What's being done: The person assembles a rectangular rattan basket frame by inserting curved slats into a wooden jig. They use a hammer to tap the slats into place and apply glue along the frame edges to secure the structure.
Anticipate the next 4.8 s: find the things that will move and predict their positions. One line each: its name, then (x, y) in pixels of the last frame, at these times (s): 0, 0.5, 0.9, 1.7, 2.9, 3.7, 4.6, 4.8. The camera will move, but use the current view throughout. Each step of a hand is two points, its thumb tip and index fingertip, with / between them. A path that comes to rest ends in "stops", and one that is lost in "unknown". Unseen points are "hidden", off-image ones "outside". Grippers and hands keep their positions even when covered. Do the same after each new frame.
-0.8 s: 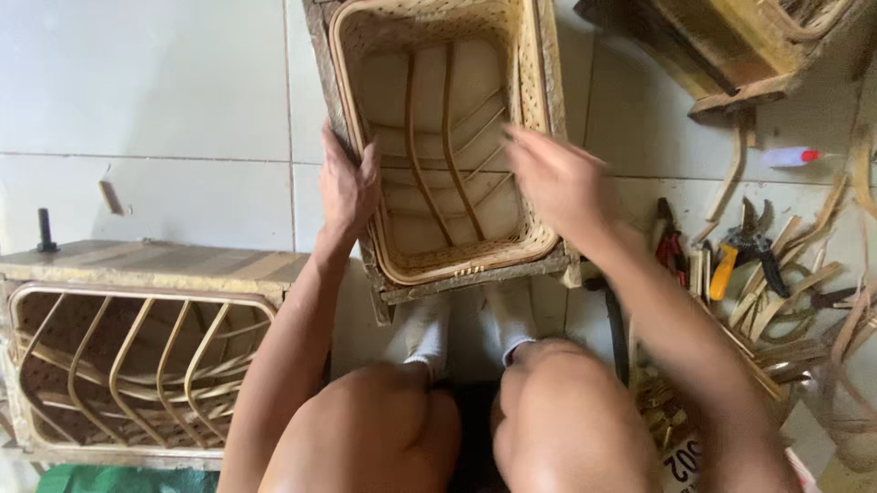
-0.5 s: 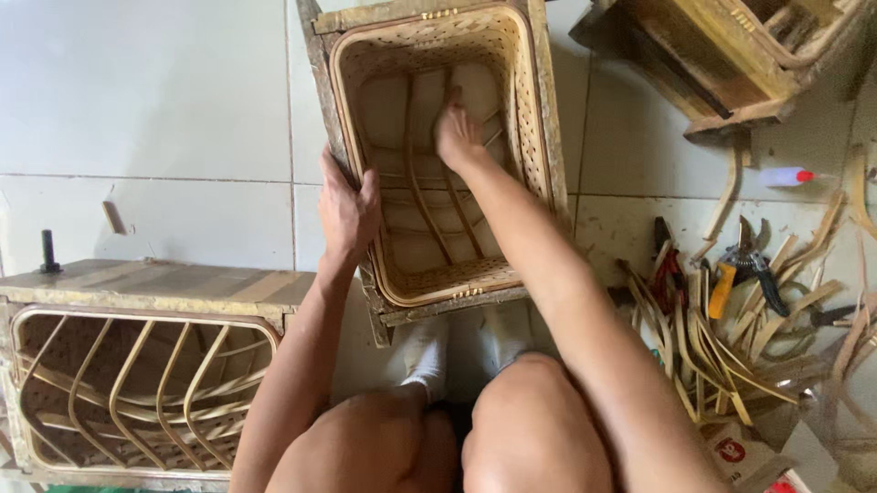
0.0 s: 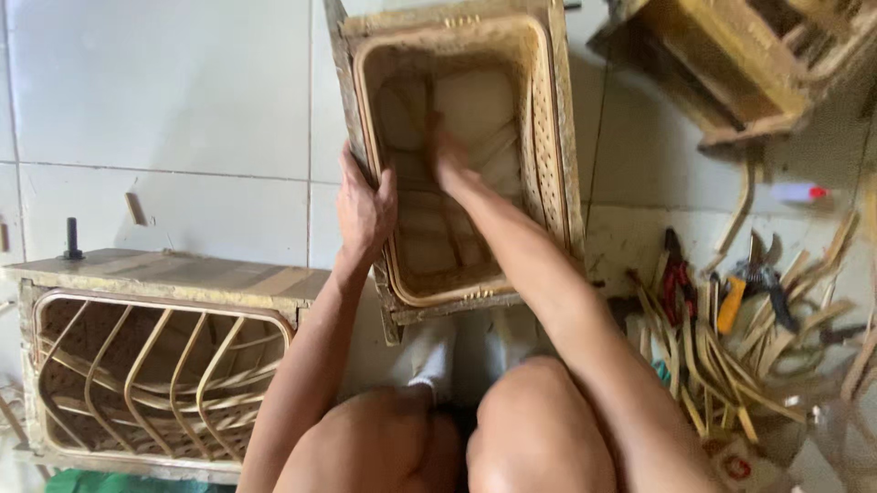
wooden jig with woven basket: (459, 162) (461, 167) (461, 167) (460, 175) (462, 155) (459, 142) (470, 153) (470, 153)
pair of long curved rattan slats: (436, 157) (415, 154) (259, 121) (315, 131) (310, 133) (316, 131) (268, 167) (252, 189)
bunch of short bent rattan slats: (432, 208) (432, 208) (437, 179) (430, 192) (429, 225) (434, 131) (387, 230) (282, 275)
left hand: (390, 165)/(348, 134) (432, 180)/(441, 184) (359, 192)/(331, 188) (389, 197)/(349, 187) (391, 204)/(350, 186) (376, 201)/(347, 182) (370, 193)/(347, 188) (383, 215)/(339, 188)
right hand: (427, 126)/(430, 117) (440, 78)/(420, 78) (446, 159)/(439, 145) (436, 174)/(444, 167) (423, 214)/(439, 209) (431, 123)/(434, 141) (406, 163)/(413, 167) (382, 160)/(379, 160)

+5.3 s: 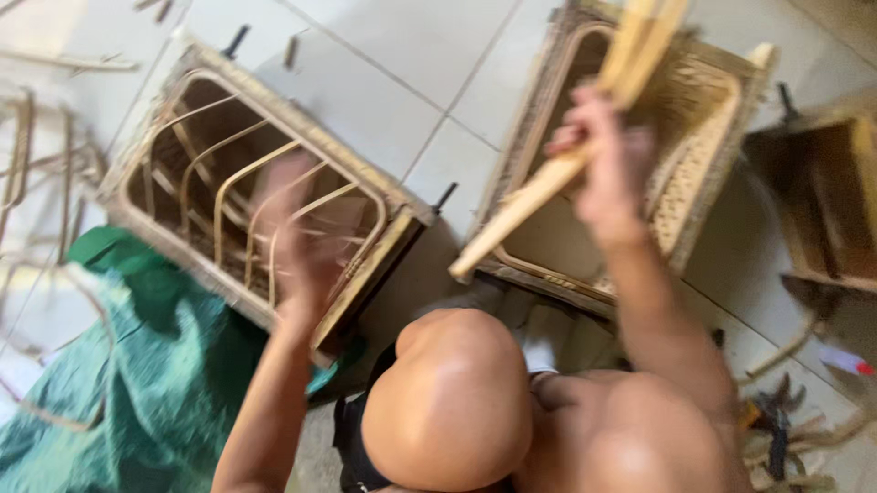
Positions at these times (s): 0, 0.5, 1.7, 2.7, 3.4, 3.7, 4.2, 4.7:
wooden jig with woven basket: (628, 167) (628, 167) (628, 167) (648, 190) (698, 233) (698, 233) (698, 233) (699, 252)
wooden jig with basket and arched slats: (260, 199) (263, 201) outside outside outside outside outside hidden
pair of long curved rattan slats: hidden hidden (287, 249) (356, 245) stops
bunch of short bent rattan slats: (582, 144) (576, 148) (321, 259) (375, 255) stops
long U-shaped rattan strip: hidden (532, 138) (532, 138) (533, 189) (696, 361) (364, 245) (439, 196) (439, 196)
left hand: (360, 220)/(322, 189) (239, 270)/(221, 263) (346, 286)/(337, 285) (560, 242)/(534, 179) (551, 203)/(529, 151) (316, 227)/(323, 196) (282, 235)/(260, 214) (492, 312)/(518, 269)
right hand: (580, 99)/(575, 105) (602, 97)/(593, 102) (564, 205)/(557, 185) (569, 131)/(550, 151) outside/(771, 333) (778, 268)/(767, 262) (726, 462)/(729, 455) (587, 449)/(602, 441)

